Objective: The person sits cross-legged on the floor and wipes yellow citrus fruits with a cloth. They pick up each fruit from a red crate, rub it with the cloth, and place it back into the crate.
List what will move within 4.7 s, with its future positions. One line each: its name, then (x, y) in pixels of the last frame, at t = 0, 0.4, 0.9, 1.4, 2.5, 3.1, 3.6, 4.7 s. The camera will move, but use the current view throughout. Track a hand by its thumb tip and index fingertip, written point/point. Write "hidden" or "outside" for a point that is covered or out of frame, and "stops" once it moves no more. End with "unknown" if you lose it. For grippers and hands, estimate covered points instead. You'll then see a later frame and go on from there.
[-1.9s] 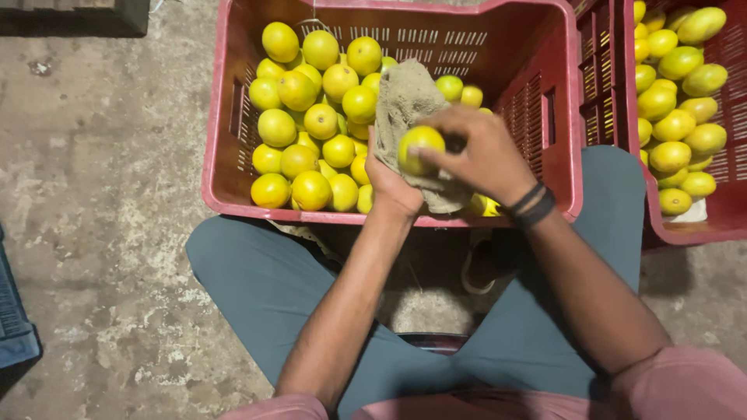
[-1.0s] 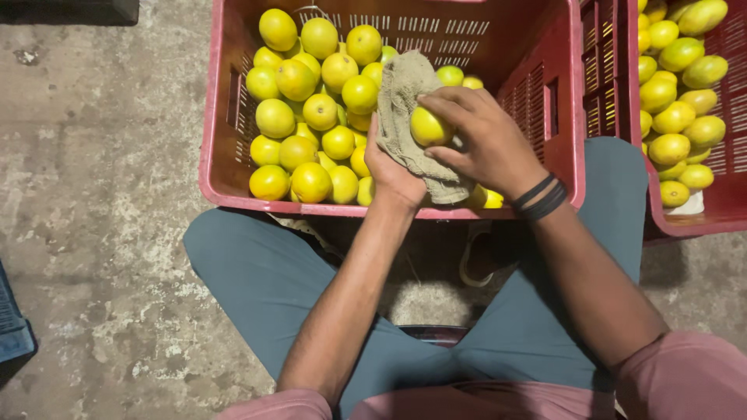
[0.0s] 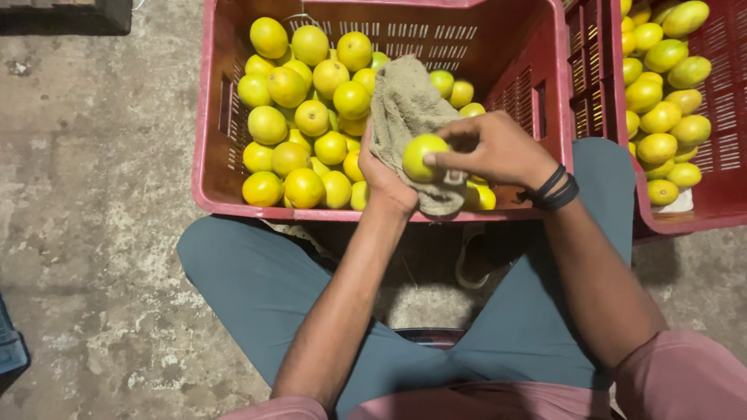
beige cloth: (406, 111) (396, 112) (399, 109) (404, 108) (404, 99) (407, 101) (415, 135) (416, 126)
yellow citrus fruit: (425, 157) (423, 125) (433, 141) (432, 140) (425, 140) (429, 134) (438, 102) (463, 111)
left hand: (372, 116)/(403, 92) (369, 120)/(397, 97) (369, 118)/(392, 91) (377, 116)/(401, 91) (380, 118)/(409, 98) (386, 118)/(414, 99) (389, 119)/(418, 101) (382, 119)/(411, 96)
right hand: (432, 157)/(434, 138) (423, 151)/(427, 99) (441, 165)/(426, 112) (430, 161)/(434, 113) (421, 161)/(419, 113) (433, 153)/(428, 100) (432, 135)/(436, 78) (458, 134)/(467, 87)

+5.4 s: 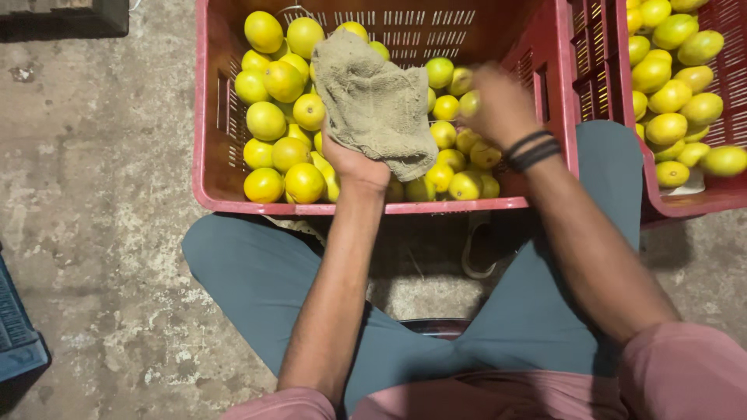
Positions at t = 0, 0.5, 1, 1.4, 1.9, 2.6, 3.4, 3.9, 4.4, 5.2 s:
beige cloth: (373, 105) (385, 107) (383, 100) (383, 114) (386, 105) (399, 104) (380, 108) (382, 107) (397, 103) (393, 116)
greenish-yellow citrus fruit: (465, 187) (465, 186) (407, 127) (412, 90) (409, 130) (417, 142) (406, 124) (408, 128) (411, 139) (417, 131)
left hand: (328, 104)/(352, 74) (340, 104)/(365, 76) (351, 110)/(376, 84) (357, 110)/(381, 86) (360, 110)/(387, 90) (364, 109)/(393, 88) (354, 111)/(391, 90) (356, 111)/(382, 89) (364, 109)/(406, 93) (363, 113)/(393, 92)
right hand: (461, 116)/(474, 80) (459, 198)/(451, 175) (428, 129)/(426, 84) (408, 126)/(407, 73) (414, 118)/(423, 105) (412, 139)/(433, 148) (415, 151)/(407, 101) (412, 135)/(422, 112) (422, 125)/(442, 150) (418, 120)/(438, 100)

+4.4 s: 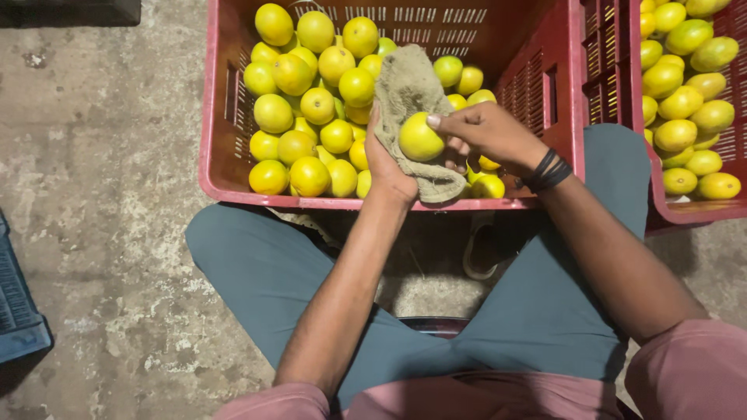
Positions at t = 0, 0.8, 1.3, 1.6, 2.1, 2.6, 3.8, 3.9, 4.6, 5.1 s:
beige cloth: (409, 99) (403, 113) (398, 114) (400, 104) (403, 101) (402, 96) (411, 117) (418, 117) (411, 118) (412, 115)
greenish-yellow citrus fruit: (421, 136) (429, 128) (422, 126) (423, 118) (426, 115) (424, 113) (434, 85) (438, 77) (433, 104) (440, 101)
left hand: (374, 104)/(418, 90) (373, 109)/(404, 89) (370, 111)/(401, 88) (373, 107)/(406, 86) (377, 101)/(404, 83) (379, 102)/(404, 82) (377, 100)/(407, 78) (378, 100)/(409, 80) stops
right hand: (432, 123)/(452, 149) (429, 118)/(451, 98) (432, 106)/(455, 100) (420, 120)/(430, 96) (427, 142)/(431, 88) (426, 143)/(430, 85) (447, 117)/(451, 61) (451, 109)/(452, 54) (440, 129)/(438, 80) (436, 139)/(434, 82)

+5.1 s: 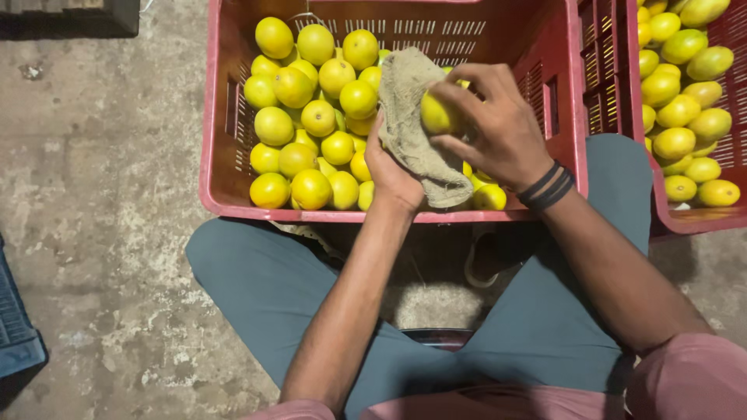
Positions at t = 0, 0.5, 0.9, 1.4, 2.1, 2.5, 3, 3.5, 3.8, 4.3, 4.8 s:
beige cloth: (411, 123) (416, 127) (415, 108) (407, 106) (408, 128) (404, 129) (398, 125) (403, 126) (408, 128) (401, 115) (396, 125)
greenish-yellow citrus fruit: (441, 112) (448, 105) (435, 143) (425, 142) (732, 5) (738, 93) stops
orange-yellow citrus fruit: (492, 164) (492, 164) (492, 164) (492, 164) (492, 164) (492, 164) (487, 164) (481, 117) (472, 106) (428, 154) (432, 127)
left hand: (378, 113)/(410, 91) (386, 114)/(415, 96) (384, 110)/(415, 94) (381, 112)/(414, 97) (366, 119)/(391, 94) (351, 134)/(377, 103) (345, 131)/(374, 101) (349, 129)/(377, 99) (366, 118)/(397, 95) stops
right hand: (436, 147)/(433, 91) (439, 129)/(454, 80) (430, 164)/(431, 118) (436, 159)/(429, 105) outside/(740, 2) (470, 126)/(476, 102) (484, 173)/(482, 161) (473, 134)/(479, 87) (465, 134)/(470, 76) (428, 166)/(423, 133) (425, 145)/(424, 100)

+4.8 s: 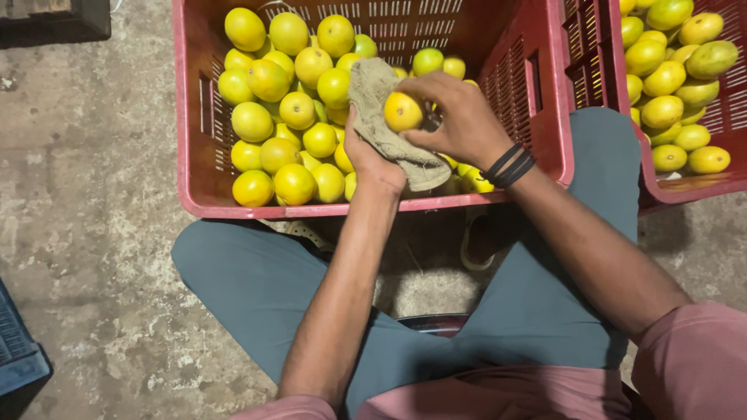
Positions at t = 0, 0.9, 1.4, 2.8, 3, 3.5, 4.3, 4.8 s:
beige cloth: (379, 114) (385, 108) (381, 105) (386, 103) (390, 103) (382, 107) (386, 107) (380, 98)
orange-yellow citrus fruit: (404, 111) (413, 142) (406, 134) (413, 128) (410, 153) (404, 123) (406, 137) (398, 129)
right hand: (407, 132)/(402, 86) (414, 160)/(408, 128) (401, 151)/(390, 111) (409, 149)/(403, 107) (412, 175)/(395, 135) (409, 148)/(395, 105) (419, 156)/(400, 117) (408, 144)/(405, 101)

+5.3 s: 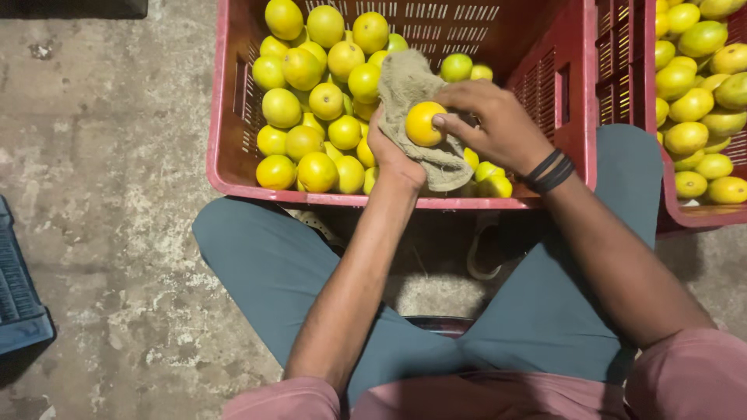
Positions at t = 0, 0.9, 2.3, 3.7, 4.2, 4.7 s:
beige cloth: (405, 103) (406, 107) (410, 96) (411, 114) (414, 88) (414, 111)
orange-yellow citrus fruit: (426, 124) (433, 110) (436, 142) (434, 100) (419, 128) (447, 111)
right hand: (436, 120)/(436, 94) (432, 134)/(434, 92) (434, 164)/(419, 108) (453, 87)/(463, 57) (429, 136)/(432, 80) (445, 136)/(442, 90)

